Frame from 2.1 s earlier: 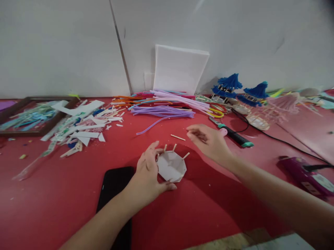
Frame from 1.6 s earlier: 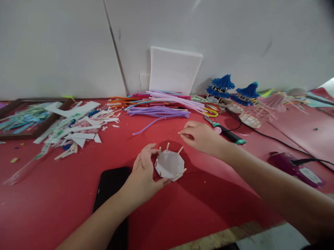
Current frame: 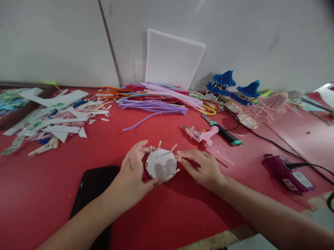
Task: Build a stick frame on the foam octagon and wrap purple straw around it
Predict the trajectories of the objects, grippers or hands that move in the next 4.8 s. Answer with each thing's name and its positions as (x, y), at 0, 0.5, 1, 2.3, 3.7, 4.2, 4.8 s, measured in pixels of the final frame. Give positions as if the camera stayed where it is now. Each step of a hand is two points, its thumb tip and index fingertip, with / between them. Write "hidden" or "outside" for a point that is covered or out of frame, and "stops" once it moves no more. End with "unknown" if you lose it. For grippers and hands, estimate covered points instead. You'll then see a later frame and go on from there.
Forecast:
white foam octagon with stick posts: (161, 165) (161, 165) (161, 165) (164, 134) (164, 133) (174, 152) (159, 149)
left hand: (159, 176)/(150, 149) (158, 176)/(151, 149) (159, 176)/(152, 150) (120, 132)/(127, 133) (114, 136)/(121, 133) (147, 157)/(154, 147) (147, 152)/(147, 144)
right hand: (182, 159)/(176, 158) (180, 160)/(174, 159) (180, 160)/(173, 158) (181, 131)/(186, 141) (165, 155)/(158, 111) (185, 173)/(172, 129) (184, 167)/(165, 129)

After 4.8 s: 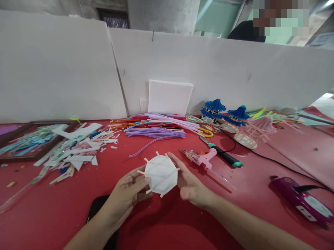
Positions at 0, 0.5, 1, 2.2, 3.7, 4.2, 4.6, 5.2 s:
white foam octagon with stick posts: (161, 174) (158, 172) (157, 177) (162, 196) (162, 193) (162, 193) (160, 204) (162, 198)
left hand: (151, 177)/(151, 169) (148, 174)/(143, 169) (146, 171)/(143, 170) (148, 173)/(156, 177) (155, 187)/(155, 174) (155, 190)/(157, 175) unknown
right hand: (183, 191)/(166, 155) (172, 175)/(171, 169) (171, 179)/(170, 179) (169, 183)/(168, 181) (176, 189)/(171, 179) (175, 187)/(172, 180) (175, 190)/(170, 186) (176, 177)/(169, 174)

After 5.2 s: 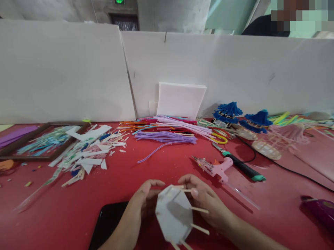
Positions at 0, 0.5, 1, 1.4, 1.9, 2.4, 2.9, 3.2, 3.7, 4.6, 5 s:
white foam octagon with stick posts: (174, 214) (172, 183) (176, 184) (175, 184) (177, 188) (177, 189) (172, 177) (173, 179) (175, 179) (173, 174) (175, 170)
left hand: (150, 182)/(163, 186) (157, 187)/(157, 175) (161, 189)/(158, 175) (157, 187)/(156, 176) (159, 186)/(158, 178) (162, 189)/(157, 178) (158, 185)/(151, 173) (159, 187)/(153, 174) (171, 202)/(156, 173) (159, 194)/(151, 170) (158, 186)/(150, 169)
right hand: (191, 191)/(181, 185) (191, 180)/(186, 174) (195, 180)/(189, 172) (200, 181)/(189, 182) (196, 185)/(192, 192) (200, 186)/(190, 188) (195, 198)/(184, 194) (195, 198)/(183, 193) (195, 194)/(185, 192) (183, 204)/(184, 197) (186, 197)/(184, 197)

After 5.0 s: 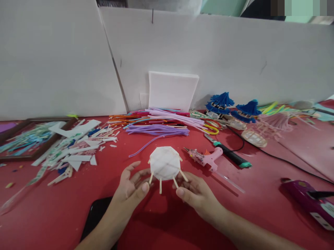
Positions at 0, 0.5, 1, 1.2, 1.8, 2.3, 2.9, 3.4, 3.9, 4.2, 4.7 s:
white foam octagon with stick posts: (165, 163) (161, 168) (165, 181) (166, 183) (163, 175) (165, 175) (173, 162) (173, 160) (171, 160) (173, 170) (163, 175)
left hand: (147, 180)/(140, 163) (143, 175)/(135, 164) (149, 181)/(142, 167) (149, 182)/(143, 168) (144, 176)/(137, 165) (143, 178)/(138, 165) (124, 167)/(137, 167) (117, 165)/(135, 166) (123, 166)/(136, 166) (133, 172)/(142, 168) (147, 174)/(147, 170)
right hand: (175, 189)/(174, 189) (190, 173)/(177, 173) (184, 179)/(177, 172) (185, 181)/(179, 175) (184, 180)/(178, 176) (182, 169)/(175, 175) (190, 177)/(182, 169) (180, 185)/(176, 161) (177, 175)/(173, 158) (187, 162)/(171, 168) (179, 162)/(175, 171)

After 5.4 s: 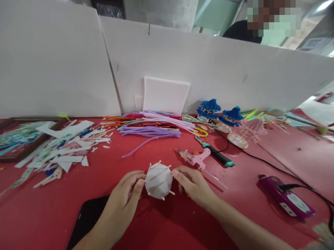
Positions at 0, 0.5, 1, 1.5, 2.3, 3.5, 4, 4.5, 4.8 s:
white foam octagon with stick posts: (159, 181) (162, 187) (162, 189) (162, 189) (162, 194) stops
pink hot glue gun: (196, 158) (196, 158) (196, 158) (196, 158) (196, 158) (209, 144) (208, 141) (202, 151) (202, 151)
left hand: (144, 180)/(148, 176) (143, 191)/(150, 178) (151, 191)/(153, 191) (147, 192)/(151, 193) (145, 188)/(150, 187) stops
right hand: (173, 171)/(172, 182) (178, 179)/(173, 177) (179, 182)/(175, 184) (181, 182)/(176, 186) (175, 182)/(171, 183) (202, 153)/(201, 150) (222, 139)/(208, 134) (218, 144)/(203, 139) (222, 151)/(220, 150)

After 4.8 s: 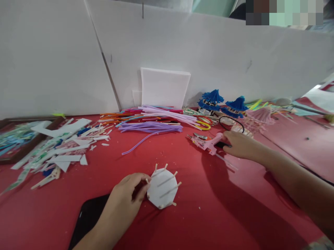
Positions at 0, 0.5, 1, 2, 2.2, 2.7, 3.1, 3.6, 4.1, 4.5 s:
pink hot glue gun: (209, 144) (209, 144) (209, 144) (209, 144) (209, 144) (209, 144) (209, 144) (205, 143) (222, 137) (220, 136)
scissors with red and yellow handles: (201, 124) (201, 124) (201, 124) (218, 116) (215, 147) (195, 163) (192, 171) stops
left hand: (146, 184)/(150, 185) (146, 184)/(149, 185) (145, 185)/(149, 184) (145, 185)/(149, 180) (140, 187)/(150, 177) (138, 179)/(145, 178) (134, 173)/(138, 171) stops
right hand: (225, 143)/(224, 143) (230, 146)/(216, 139) (209, 123)/(208, 120) (220, 118)/(227, 119) (216, 149)/(219, 151) (199, 168)/(198, 163) (202, 166)/(193, 164) (217, 139)/(208, 142) (235, 131)/(223, 134) (234, 132)/(224, 136)

